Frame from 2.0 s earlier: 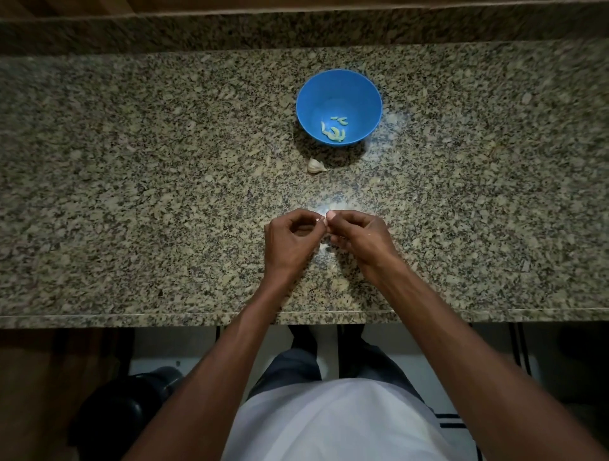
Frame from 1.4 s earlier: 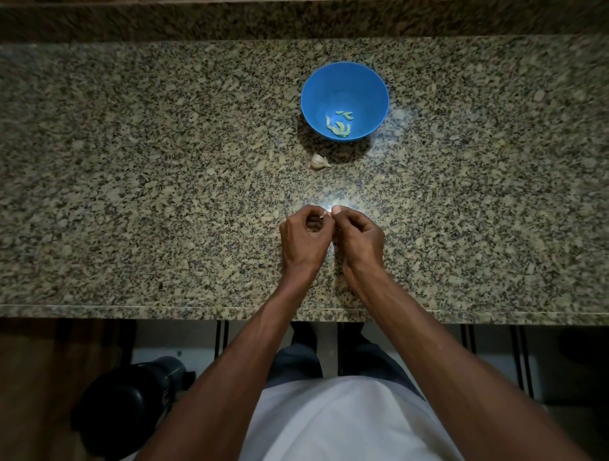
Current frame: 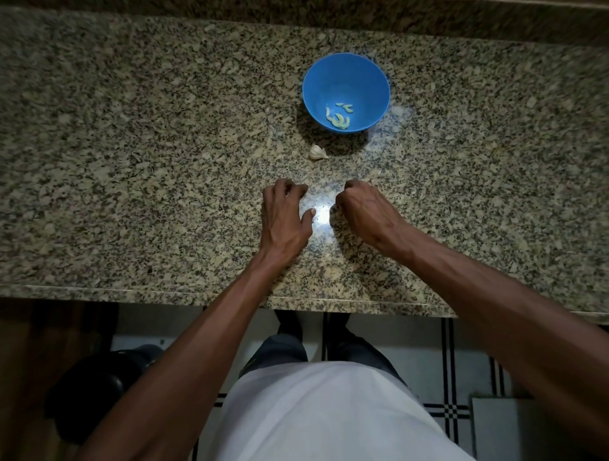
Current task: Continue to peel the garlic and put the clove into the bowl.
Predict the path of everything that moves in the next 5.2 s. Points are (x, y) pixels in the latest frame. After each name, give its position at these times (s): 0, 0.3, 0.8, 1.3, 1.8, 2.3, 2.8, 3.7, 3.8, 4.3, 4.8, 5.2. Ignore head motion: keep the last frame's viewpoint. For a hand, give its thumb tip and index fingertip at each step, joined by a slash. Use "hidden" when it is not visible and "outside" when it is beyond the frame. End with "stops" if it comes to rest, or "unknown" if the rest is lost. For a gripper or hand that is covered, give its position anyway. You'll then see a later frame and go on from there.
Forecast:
left hand: (312, 209)/(303, 189) (321, 206)/(319, 186) (337, 196)/(337, 189) (334, 205)/(331, 205) (334, 195)/(336, 200) (331, 189)/(334, 194) (335, 195)/(334, 192) (333, 199)/(334, 198) (333, 199)/(333, 198) (334, 205)/(337, 198) (345, 206)/(339, 202) (340, 200)/(336, 196)
right hand: (342, 193)/(350, 213) (350, 201)/(346, 211) (345, 201)/(343, 196) (351, 202)/(340, 198) (344, 203)/(344, 197) (338, 206)/(339, 197) (347, 200)/(345, 199) (348, 208)/(342, 208) (349, 207)/(343, 206) (350, 208)/(345, 209) (350, 204)/(347, 203) (346, 204)/(345, 201)

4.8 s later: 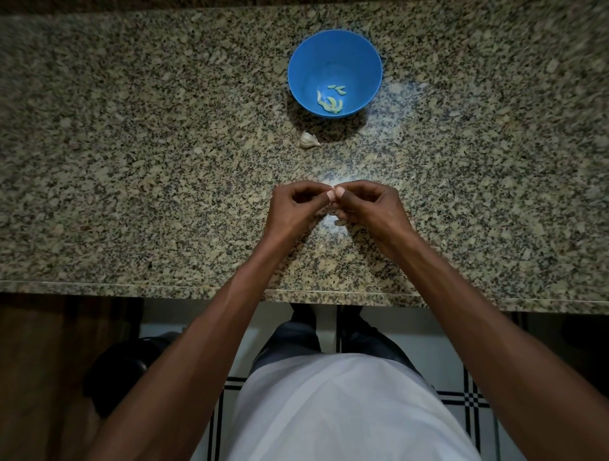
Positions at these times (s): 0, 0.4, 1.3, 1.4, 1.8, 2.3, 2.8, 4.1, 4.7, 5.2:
small garlic clove: (334, 192) (332, 188) (331, 186) (332, 186) (333, 188) (326, 199) (330, 193) (332, 191) (330, 187) (314, 194)
left hand: (335, 195)/(329, 191) (329, 189)/(326, 185) (328, 185)/(329, 187) (327, 184)/(331, 188) (327, 189)/(327, 189) (322, 204)/(321, 196) (330, 197)/(327, 197) (324, 191)/(326, 190) (329, 185)/(324, 184) (313, 193)/(311, 191)

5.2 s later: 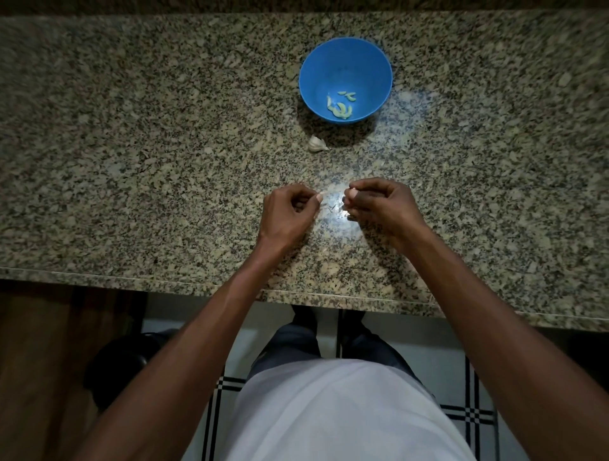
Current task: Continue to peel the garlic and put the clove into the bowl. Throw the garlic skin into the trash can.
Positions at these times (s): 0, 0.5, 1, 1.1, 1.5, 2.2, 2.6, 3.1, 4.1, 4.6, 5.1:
small garlic clove: (320, 197) (307, 197) (288, 191) (287, 190) (290, 191) (286, 189) (286, 192) (283, 200) hidden hidden hidden
papery garlic skin: (348, 197) (372, 175) (323, 202) (333, 183) (316, 208) (358, 192) hidden hidden (23, 459) (42, 451) (106, 394)
left hand: (319, 196)/(317, 194) (304, 200)/(299, 197) (285, 200)/(281, 199) (284, 198)/(278, 195) (285, 195)/(288, 183) (283, 192)/(283, 184) (284, 193)/(285, 186) (282, 201)/(282, 196) outside outside (113, 410)/(115, 408)
right hand: (352, 197)/(353, 191) (376, 172)/(377, 164) (331, 205)/(326, 199) (341, 187)/(337, 180) (312, 214)/(309, 206) (370, 196)/(360, 179) (317, 209)/(315, 211) (321, 220)/(317, 215) (15, 460)/(22, 452) (30, 459)/(46, 440) (110, 394)/(110, 391)

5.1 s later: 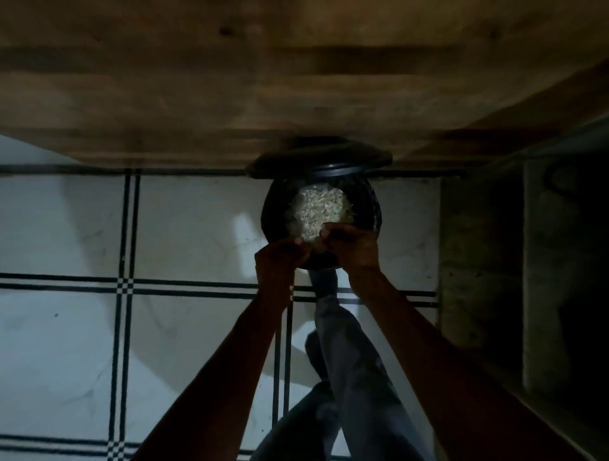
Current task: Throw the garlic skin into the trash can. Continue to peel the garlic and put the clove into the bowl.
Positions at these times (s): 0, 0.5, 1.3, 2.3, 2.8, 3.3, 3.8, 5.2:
papery garlic skin: (324, 233) (350, 227) hidden hidden hidden hidden hidden hidden
left hand: (303, 252)/(300, 248) (323, 245)/(311, 237) unknown
right hand: (327, 243)/(327, 235) (348, 228)/(349, 217) unknown

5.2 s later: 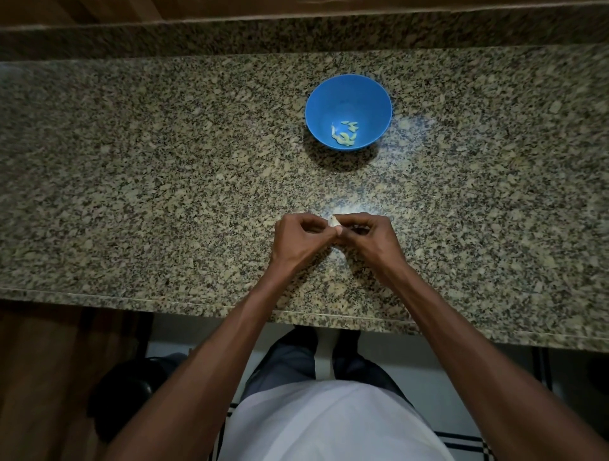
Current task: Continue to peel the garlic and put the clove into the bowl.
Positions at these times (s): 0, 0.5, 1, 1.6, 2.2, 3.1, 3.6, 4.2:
partial garlic bulb: (335, 223) (339, 220) (326, 221) (331, 219) (353, 222) (348, 225) (332, 218) (332, 218)
left hand: (338, 228)/(325, 225) (334, 221)/(329, 223) (323, 226)/(323, 223) (334, 224)/(330, 223) (351, 220)/(347, 213) (343, 226)/(344, 226) (313, 232)/(306, 209) (318, 235)/(310, 216)
right hand: (334, 230)/(337, 220) (340, 222)/(341, 215) (339, 217)/(336, 207) (339, 219)/(338, 217) (359, 222)/(354, 219) (357, 228)/(354, 226) (373, 223)/(367, 226) (350, 213)/(360, 234)

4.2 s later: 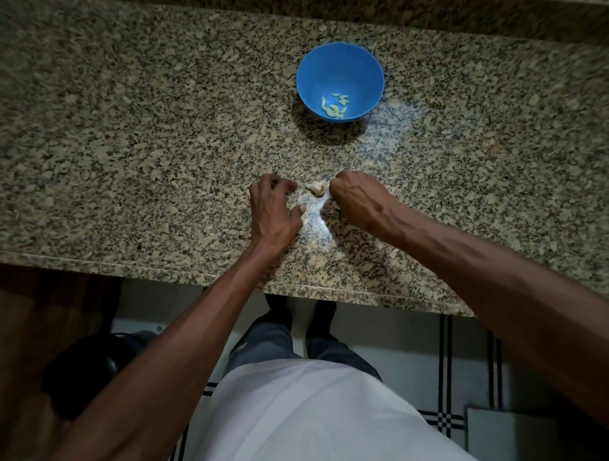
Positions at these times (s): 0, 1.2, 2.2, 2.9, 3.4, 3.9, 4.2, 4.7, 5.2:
partial garlic bulb: (317, 189) (315, 188) (330, 186) (328, 185) (332, 188) (330, 183) (331, 183) (324, 185) (336, 185)
left hand: (302, 206)/(294, 187) (311, 193)/(303, 179) (326, 191)/(327, 190) (325, 189)/(324, 189) (327, 190)/(325, 185) (326, 189)/(323, 187) (325, 185)/(320, 181) (319, 183)/(316, 182) (324, 185)/(325, 187)
right hand: (336, 184)/(344, 205) (348, 186)/(347, 183) (340, 184)/(336, 181) (332, 187)/(332, 185) (335, 193)/(332, 192) (334, 188)/(334, 186) (331, 188)/(327, 186) (325, 185)/(327, 171) (341, 186)/(339, 181)

